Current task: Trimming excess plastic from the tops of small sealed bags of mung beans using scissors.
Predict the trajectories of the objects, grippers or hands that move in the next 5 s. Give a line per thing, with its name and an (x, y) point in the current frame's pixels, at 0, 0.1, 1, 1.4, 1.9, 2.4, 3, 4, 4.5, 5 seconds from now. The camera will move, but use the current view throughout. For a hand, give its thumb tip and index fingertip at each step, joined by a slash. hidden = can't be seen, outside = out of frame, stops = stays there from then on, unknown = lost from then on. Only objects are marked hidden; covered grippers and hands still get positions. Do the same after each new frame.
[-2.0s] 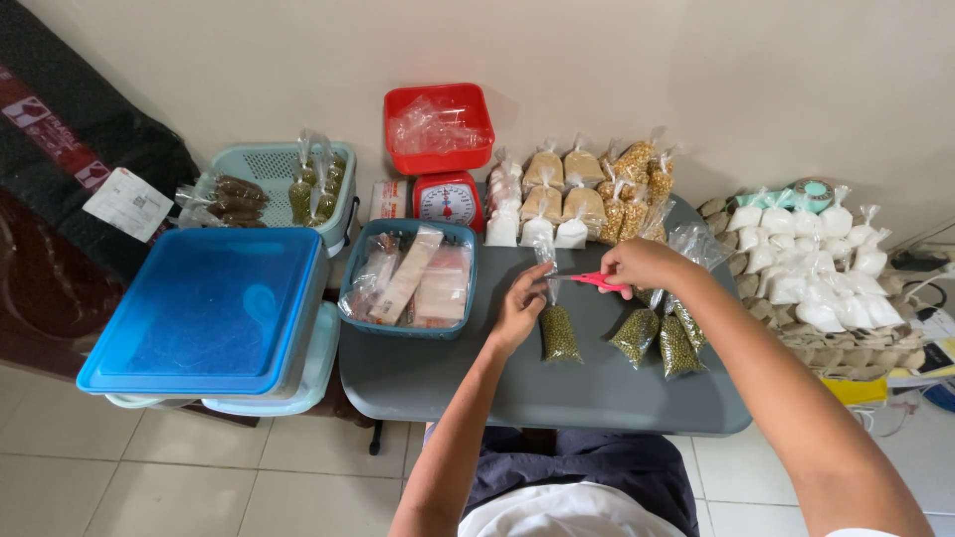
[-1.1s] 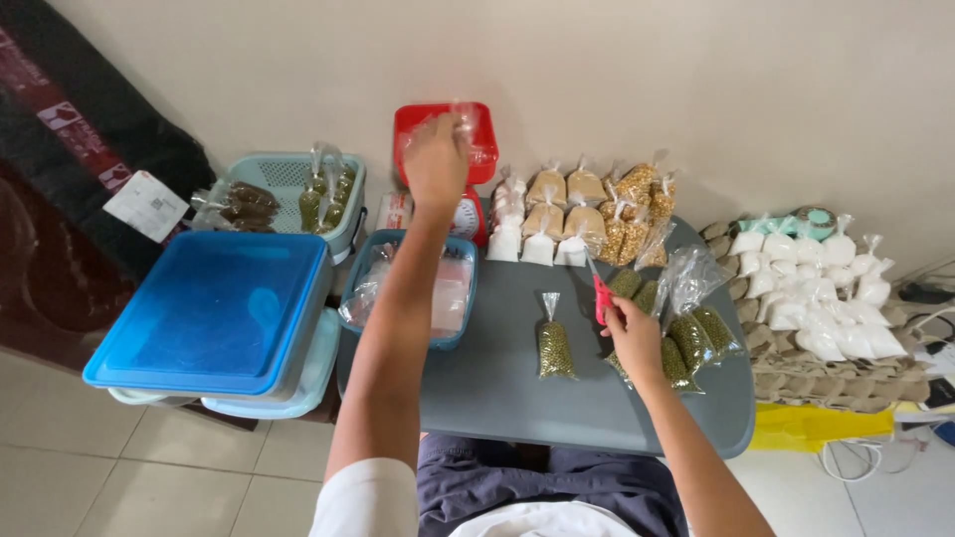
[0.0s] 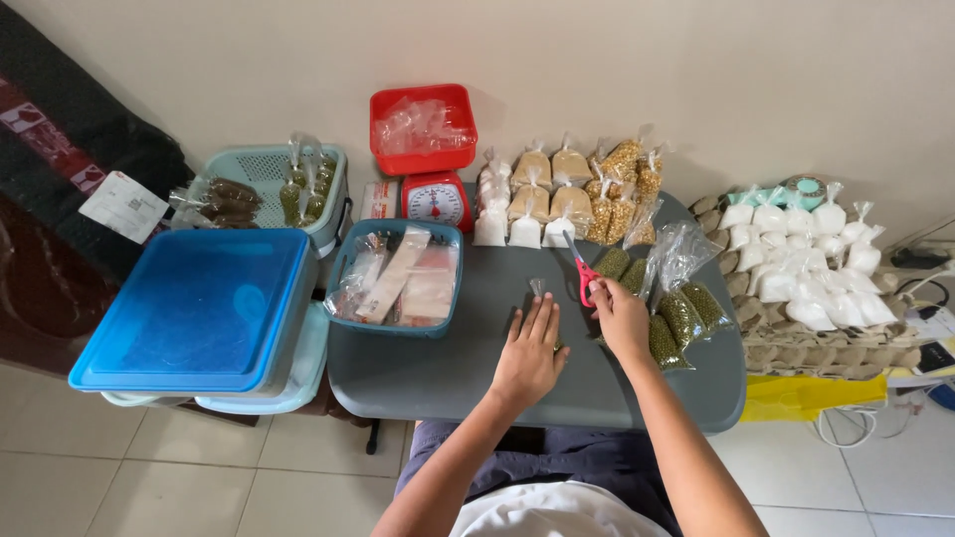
red-handled scissors: (582, 270) (582, 271) (580, 271) (579, 273) (581, 270) (584, 271) (585, 268) (581, 266) (584, 266) (601, 262)
small bag of mung beans: (543, 331) (548, 332) (526, 301) (533, 302) (363, 182) (261, 188) (283, 207) stops
left hand: (569, 348)/(556, 307) (558, 349)/(557, 305) (547, 317)/(525, 283) (536, 322)/(526, 286) (397, 203)/(363, 179) (269, 194)/(248, 173) (287, 223)/(270, 205) (270, 187)/(253, 173) unknown
right hand: (587, 286)/(587, 285) (586, 286)/(587, 285) (587, 285)/(591, 285) (586, 286)/(585, 289) (588, 286)/(592, 284) (593, 285)/(592, 284) (593, 281)/(592, 280) (590, 281)/(589, 279) (588, 281)/(593, 276) (608, 279)/(604, 270)

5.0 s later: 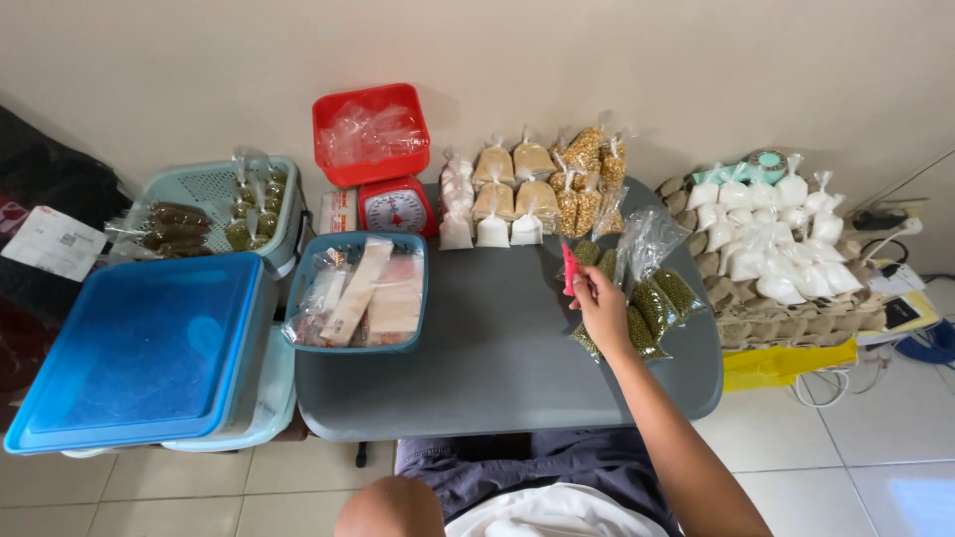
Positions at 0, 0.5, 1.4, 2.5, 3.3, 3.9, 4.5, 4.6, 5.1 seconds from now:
red-handled scissors: (569, 261) (642, 256) (565, 274) (564, 275) (564, 276) (562, 275) (562, 281) (552, 276) (543, 234)
small bag of mung beans: (586, 340) (601, 323) (506, 299) (512, 298) (485, 312) (526, 325) stops
right hand: (577, 279)/(572, 270) (640, 273)/(632, 251) (564, 294)/(558, 277) (564, 295)/(557, 285) (564, 298)/(558, 282) (559, 298)/(554, 282) (541, 294)/(548, 282) (532, 292)/(542, 278) (520, 248)/(532, 238)

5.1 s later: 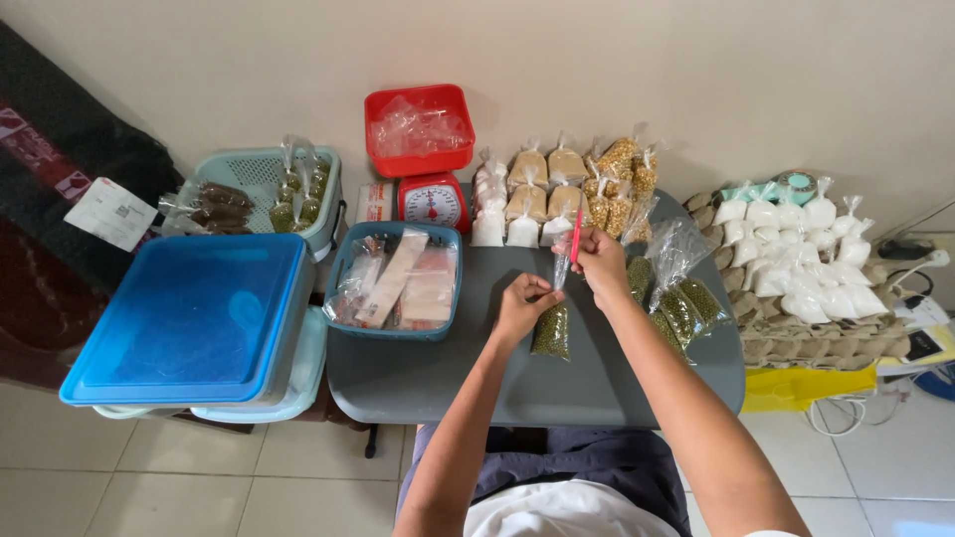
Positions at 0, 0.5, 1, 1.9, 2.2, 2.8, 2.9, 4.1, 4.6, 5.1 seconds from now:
red-handled scissors: (577, 233) (597, 210) (615, 274) (590, 283) (588, 281) (584, 277) (583, 276) (598, 282) (599, 280) (609, 278)
clear plastic offcut: hidden hidden hidden (559, 255) (558, 253) (543, 246) (544, 232) hidden hidden hidden
left hand: (564, 295)/(550, 286) (563, 295)/(548, 286) (541, 292)/(553, 278) (544, 290)/(563, 261) (545, 292)/(558, 261) (539, 266)/(548, 243) (534, 240)/(542, 229) (464, 100)/(465, 85) (470, 95)/(459, 102) (587, 295)/(583, 270)
right hand: (554, 245)/(565, 236) (573, 222)/(586, 213) (629, 285)/(628, 280) (601, 293)/(601, 293) (601, 291)/(601, 292) (603, 296)/(598, 291) (595, 296)/(594, 286) (597, 298)/(592, 290) (594, 297)/(591, 288) (605, 292)/(601, 285)

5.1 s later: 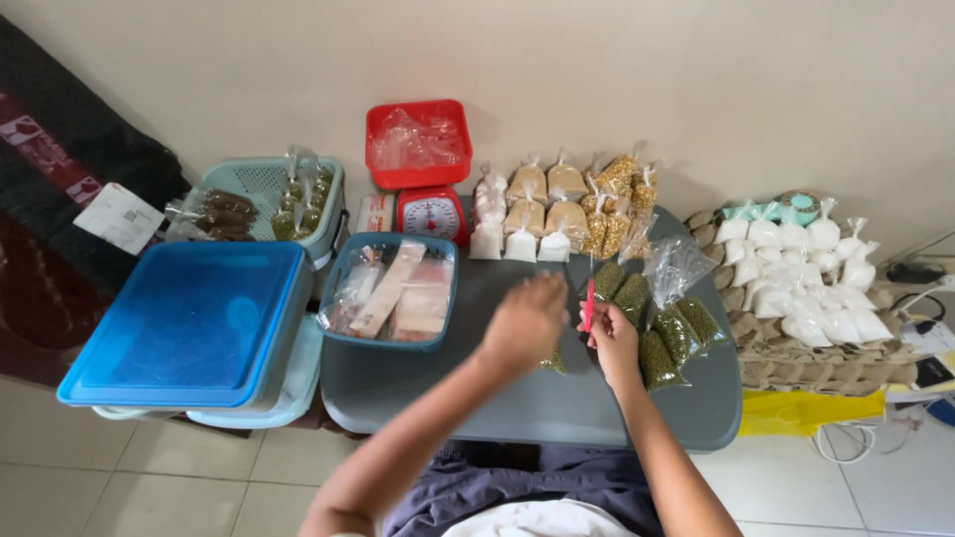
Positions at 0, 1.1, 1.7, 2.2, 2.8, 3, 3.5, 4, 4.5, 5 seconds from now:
small bag of mung beans: (552, 355) (541, 329) (539, 323) (444, 249) (254, 202) (259, 215) (278, 224) (282, 222) (270, 225) (272, 225)
left hand: (564, 316)/(561, 291) (540, 313)/(539, 303) (558, 339)/(546, 312) (464, 267)/(449, 247) (258, 211)/(253, 185) (268, 230)/(266, 209) (290, 212)/(260, 220) (295, 216)/(280, 223) (284, 193)/(265, 205) (262, 228)/(264, 228)

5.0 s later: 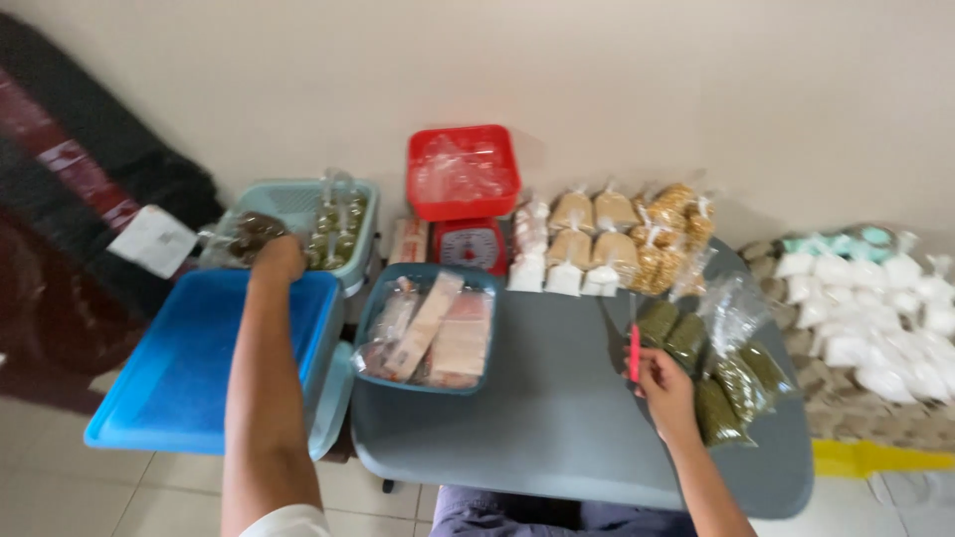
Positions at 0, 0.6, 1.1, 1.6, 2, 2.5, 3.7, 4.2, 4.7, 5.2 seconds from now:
red-handled scissors: (634, 345) (636, 343) (638, 342) (685, 348) (685, 340) (676, 339) (670, 338) (671, 337) (667, 336) (639, 342)
small bag of mung beans: (657, 321) (657, 321) (657, 321) (649, 317) (582, 360) (585, 362) (581, 363) (584, 359) (587, 384) (583, 386)
left hand: (299, 255)/(300, 255) (490, 209)/(484, 181) (687, 264)/(688, 263) (667, 319)/(646, 297) (588, 360)/(565, 329) (623, 389)/(597, 339) (577, 356)/(571, 332) (620, 364)/(601, 326) (587, 347)/(572, 333) (600, 352)/(589, 334)
right hand: (636, 364)/(628, 353) (634, 360)/(630, 349) (636, 359)/(641, 349) (674, 347)/(678, 343) (672, 343)/(673, 341) (664, 341)/(665, 342) (659, 341)/(660, 342) (658, 342)/(660, 343) (653, 341)/(655, 343) (615, 351)/(626, 344)

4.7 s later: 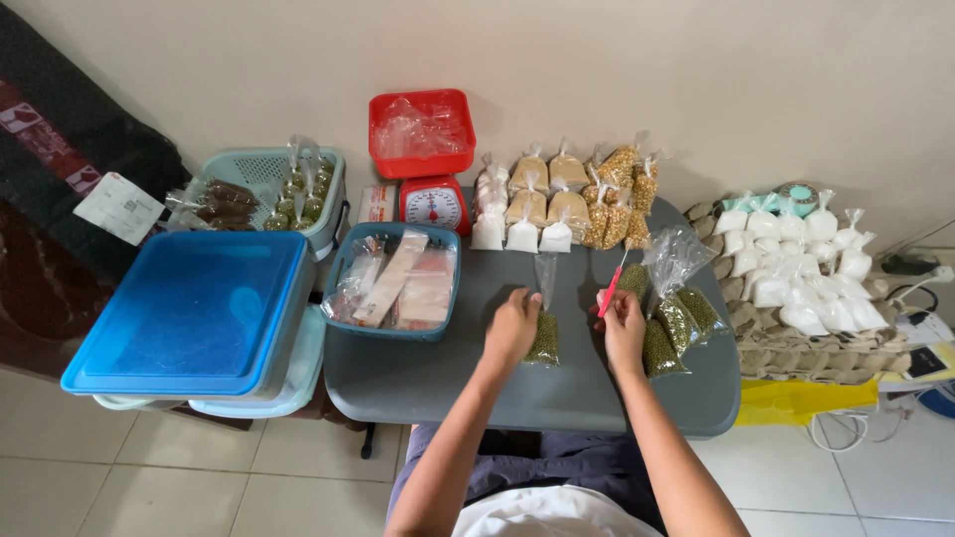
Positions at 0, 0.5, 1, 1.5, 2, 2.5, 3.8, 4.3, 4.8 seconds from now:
red-handled scissors: (613, 286) (588, 293) (563, 251) (574, 224) (610, 254) (593, 289) (588, 285) (606, 280) (617, 302)
clear plastic offcut: hidden hidden hidden hidden hidden (553, 257) (558, 254) (499, 140) (451, 114)
left hand: (542, 300)/(530, 290) (556, 307)/(546, 291) (561, 301)/(541, 292) (563, 299)/(543, 291) (545, 292)/(555, 280) (532, 291)/(556, 265) (540, 293)/(562, 265) (489, 166)/(487, 152) (445, 102)/(445, 105)
right hand: (601, 291)/(604, 294) (567, 302)/(578, 296) (540, 268)/(555, 260) (553, 238)/(567, 229) (613, 265)/(615, 263) (610, 299)/(607, 298) (603, 293)/(599, 295) (605, 291)/(603, 285) (607, 307)/(607, 308)

